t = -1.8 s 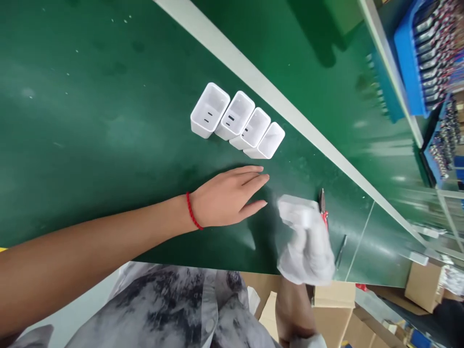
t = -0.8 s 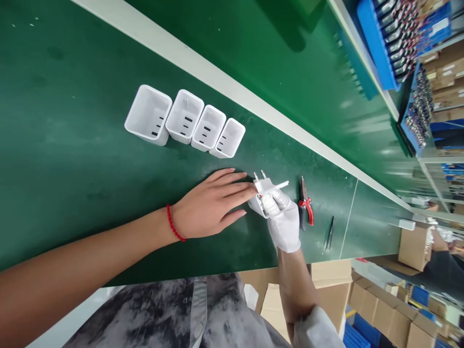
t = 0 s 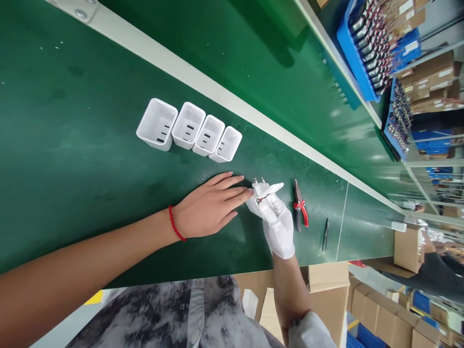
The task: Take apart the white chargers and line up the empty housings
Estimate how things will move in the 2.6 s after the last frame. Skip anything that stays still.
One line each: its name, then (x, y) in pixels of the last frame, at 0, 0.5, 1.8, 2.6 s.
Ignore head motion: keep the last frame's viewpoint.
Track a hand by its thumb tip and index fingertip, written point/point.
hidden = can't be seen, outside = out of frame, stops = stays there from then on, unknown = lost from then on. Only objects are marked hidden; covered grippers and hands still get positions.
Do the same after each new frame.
white charger with open plug lid: (261, 199) (265, 196) (277, 158) (374, 160)
left hand: (240, 209)/(255, 194) (242, 214)/(254, 190) (237, 205)/(249, 185) (237, 208)/(260, 182)
right hand: (260, 201)/(258, 186) (268, 206)/(274, 187) (288, 162)/(301, 141) (291, 184)/(289, 170)

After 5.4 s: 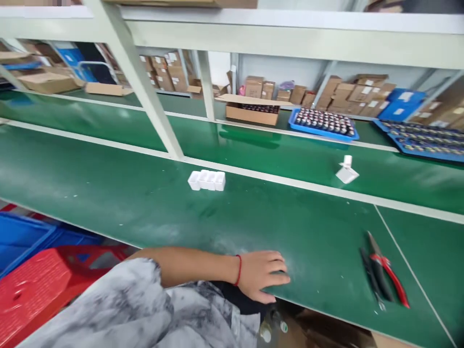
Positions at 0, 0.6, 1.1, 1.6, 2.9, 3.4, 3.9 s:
row of six white housings: hidden hidden (233, 204) (243, 212) (248, 187) (245, 187) (249, 186)
right hand: (245, 265)/(243, 259) (79, 280)/(92, 277) (241, 220)/(247, 192) (229, 242)/(262, 222) (259, 188)/(265, 185) (245, 182)/(267, 180) (265, 191)/(257, 182)

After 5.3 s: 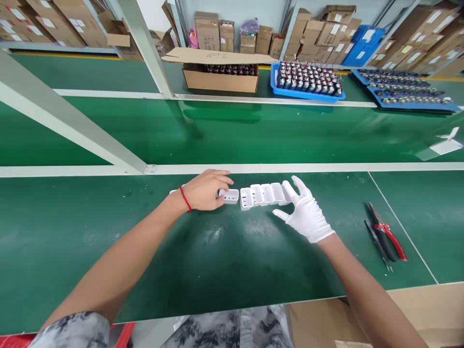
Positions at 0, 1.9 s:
row of six white housings: (257, 195) (280, 194)
left hand: (223, 197)/(227, 197) (241, 204)/(243, 180)
right hand: (275, 209)/(284, 183) (294, 204)/(299, 182)

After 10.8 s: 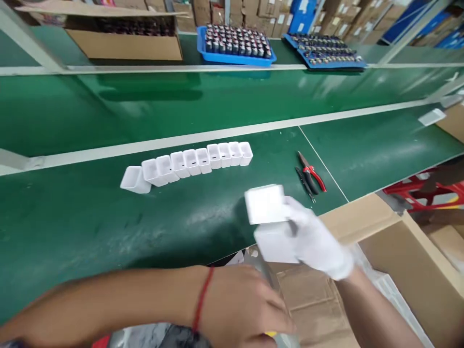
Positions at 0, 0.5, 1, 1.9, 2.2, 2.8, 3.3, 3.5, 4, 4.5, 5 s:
batch of eight white housings: (272, 222) (198, 198) (205, 199) (202, 204) (200, 202) (195, 199) (188, 195) (186, 193) (190, 187) stops
left hand: outside/(289, 341) (178, 227)/(180, 197) (144, 228)/(146, 229) (178, 203)/(192, 192) (181, 213)/(187, 187) (198, 237)/(174, 205) (166, 218)/(171, 196) (171, 215)/(170, 190) (183, 200)/(187, 194) (190, 191)/(194, 190) (139, 226)/(114, 205)
right hand: (276, 236)/(268, 217) (197, 213)/(175, 215) (213, 235)/(228, 183) (215, 222)/(213, 189) (217, 219)/(213, 188) (213, 214)/(191, 177) (208, 215)/(187, 184) (214, 216)/(195, 187) (246, 192)/(214, 179) (234, 193)/(234, 168) (229, 185)/(235, 165)

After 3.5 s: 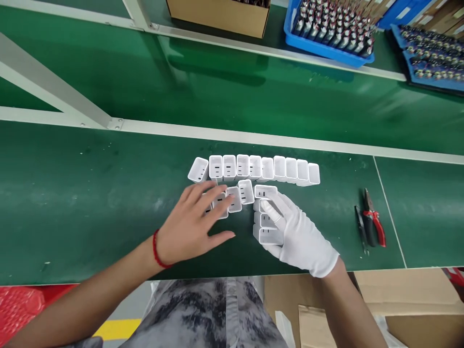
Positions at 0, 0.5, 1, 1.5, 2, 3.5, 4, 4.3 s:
batch of eight white housings: (249, 204) (252, 198) (254, 196) (246, 194) (246, 191) (250, 192) (243, 191) (243, 193)
left hand: (232, 224)/(237, 198) (242, 209)/(245, 203) (252, 203)/(254, 202) (202, 225)/(186, 197) (205, 206)/(194, 184) (237, 230)/(244, 219) (213, 222)/(218, 219) (197, 211)/(200, 204)
right hand: (267, 236)/(260, 202) (309, 224)/(285, 203) (289, 217)/(300, 191) (287, 206)/(299, 187) (281, 203)/(286, 192) (291, 189)/(285, 185) (254, 203)/(259, 191) (240, 209)/(245, 207)

